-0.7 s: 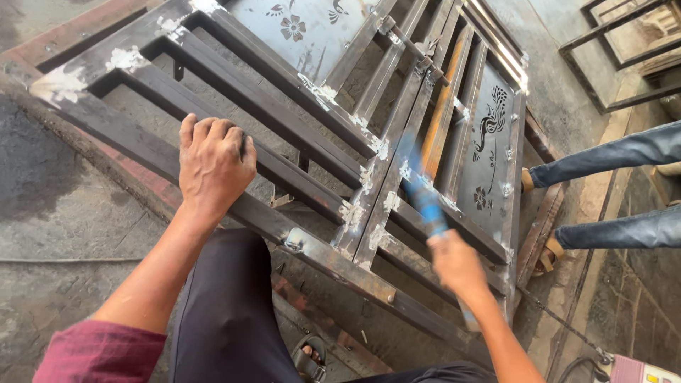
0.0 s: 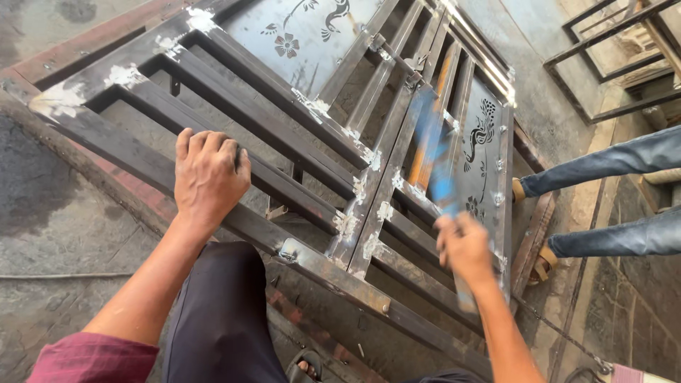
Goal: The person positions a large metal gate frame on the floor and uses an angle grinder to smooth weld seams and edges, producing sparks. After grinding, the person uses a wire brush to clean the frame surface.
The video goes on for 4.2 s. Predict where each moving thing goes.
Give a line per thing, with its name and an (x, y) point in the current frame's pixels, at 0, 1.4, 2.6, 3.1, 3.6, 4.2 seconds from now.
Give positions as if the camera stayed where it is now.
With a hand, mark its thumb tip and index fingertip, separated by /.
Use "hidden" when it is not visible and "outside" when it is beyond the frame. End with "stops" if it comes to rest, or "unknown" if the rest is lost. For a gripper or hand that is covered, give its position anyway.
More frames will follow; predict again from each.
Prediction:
long blue flat metal bar: (446, 200) (512, 149) (493, 160) (497, 152) (489, 149) (509, 135)
left hand: (243, 150)/(234, 146) (240, 151)/(230, 147) (242, 150)/(230, 150) (243, 151)/(233, 151) (240, 151)/(230, 152) (239, 156)/(226, 158)
right hand: (443, 218)/(441, 227) (505, 123)/(480, 134) (478, 130)/(458, 145) (516, 132)/(477, 153) (484, 136)/(457, 155) (497, 143)/(483, 154)

